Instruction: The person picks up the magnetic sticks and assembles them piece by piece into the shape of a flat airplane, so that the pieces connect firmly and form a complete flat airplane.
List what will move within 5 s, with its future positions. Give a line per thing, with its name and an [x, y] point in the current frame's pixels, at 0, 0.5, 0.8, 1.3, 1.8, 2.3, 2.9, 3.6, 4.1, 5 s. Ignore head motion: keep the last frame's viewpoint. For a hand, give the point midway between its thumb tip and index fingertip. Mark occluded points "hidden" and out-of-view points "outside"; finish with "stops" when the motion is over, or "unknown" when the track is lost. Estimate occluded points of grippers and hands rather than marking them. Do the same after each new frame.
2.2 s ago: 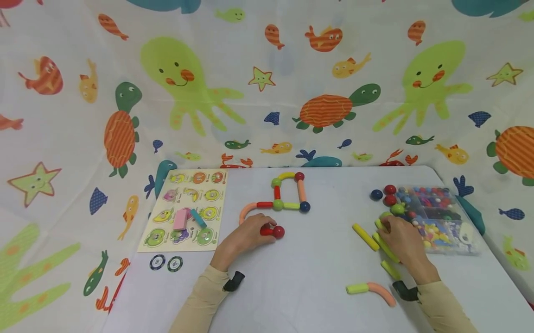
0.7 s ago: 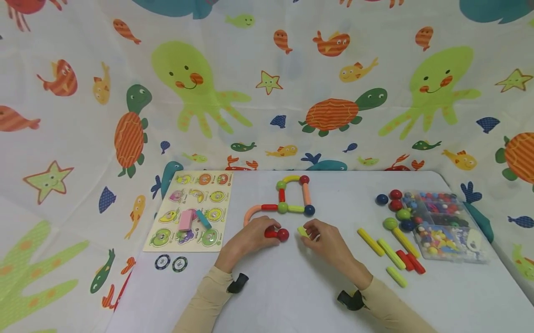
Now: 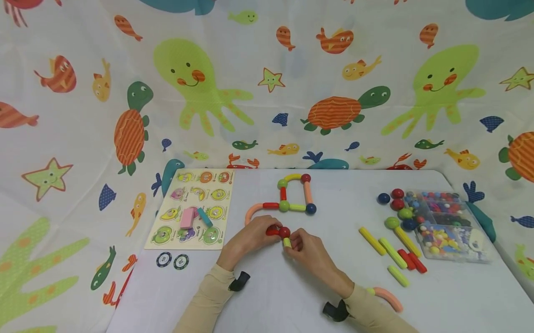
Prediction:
green magnetic ball: [392, 222] [392, 222] [392, 222] [393, 222] [394, 222] [394, 223] [382, 217] [322, 231] [292, 261] [286, 263]
left hand: [276, 234] [277, 235] [276, 233] [277, 236] [278, 243] [281, 246] stops
right hand: [284, 247] [280, 250] [289, 244] [358, 211] [390, 218] [390, 223] [377, 216] [317, 234] [288, 262] [299, 255]

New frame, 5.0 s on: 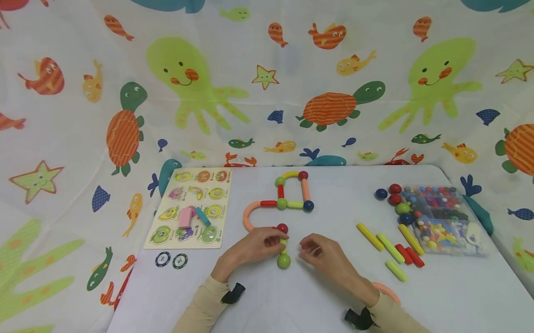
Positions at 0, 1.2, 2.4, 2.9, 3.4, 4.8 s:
curved pink magnetic stick: [389, 292] [389, 292] [386, 286] [386, 270] [363, 263] [301, 264]
short lime green magnetic stick: [361, 288] [361, 288] [360, 282] [363, 264] stops
right hand: [296, 252] [412, 248] [363, 284] [369, 269] [362, 254] [297, 267]

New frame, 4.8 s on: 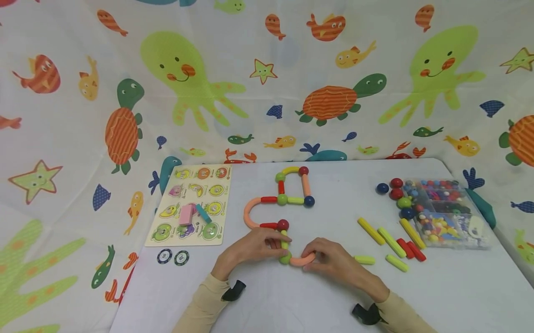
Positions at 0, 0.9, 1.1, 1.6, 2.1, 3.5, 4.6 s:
dark blue magnetic ball: [382, 189] [382, 189] [382, 189] [382, 189] [382, 190] [327, 245] [318, 252]
left hand: [284, 251] [287, 250] [292, 251] [298, 256] [305, 265] [304, 266] [306, 260]
right hand: [299, 264] [327, 230] [355, 203] [383, 182] [376, 187] [322, 247] [325, 244]

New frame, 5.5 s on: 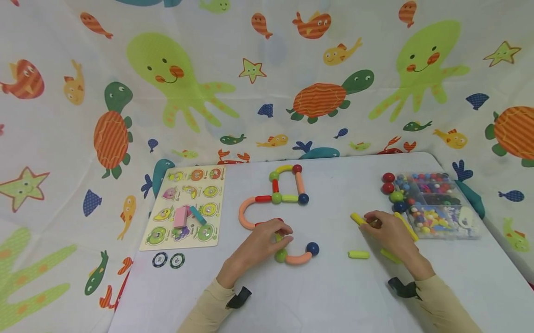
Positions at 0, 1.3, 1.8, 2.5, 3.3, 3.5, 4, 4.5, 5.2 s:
long yellow magnetic stick: [363, 224] [336, 216] [317, 220] [311, 231] stops
right hand: [360, 223] [331, 214] [313, 215] [308, 227] [314, 223] [332, 209] [389, 193] [389, 196] [383, 197]

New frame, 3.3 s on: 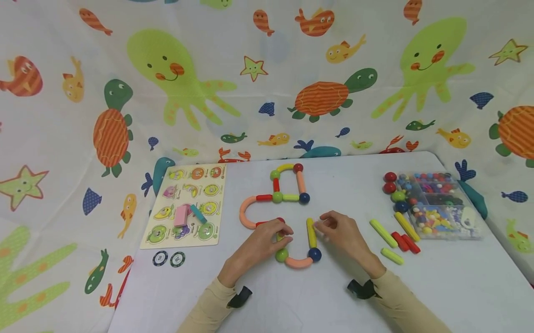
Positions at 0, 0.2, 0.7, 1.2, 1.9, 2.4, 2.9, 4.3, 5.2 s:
green magnetic ball: [398, 196] [398, 196] [401, 196] [394, 196] [388, 197] [379, 190] [345, 196] [312, 214] [312, 214]
left hand: [287, 240] [287, 240] [286, 238] [286, 239] [291, 238] [307, 238] [313, 241] [311, 240] [276, 219]
right hand: [315, 223] [333, 208] [391, 193] [391, 196] [385, 197] [375, 190] [341, 197] [308, 214] [375, 205]

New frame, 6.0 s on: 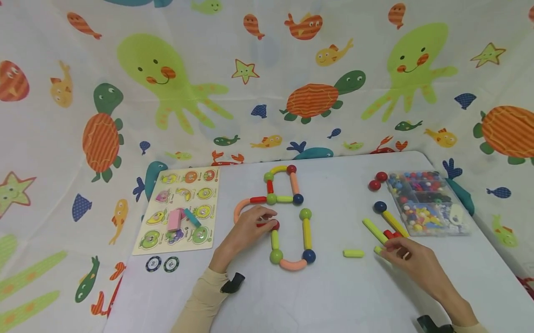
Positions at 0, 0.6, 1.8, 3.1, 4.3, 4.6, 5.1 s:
short lime green magnetic stick: [383, 253] [385, 252] [326, 218] [288, 223] stops
right hand: [379, 252] [382, 257] [321, 223] [282, 227] [287, 222] [293, 214] [285, 213]

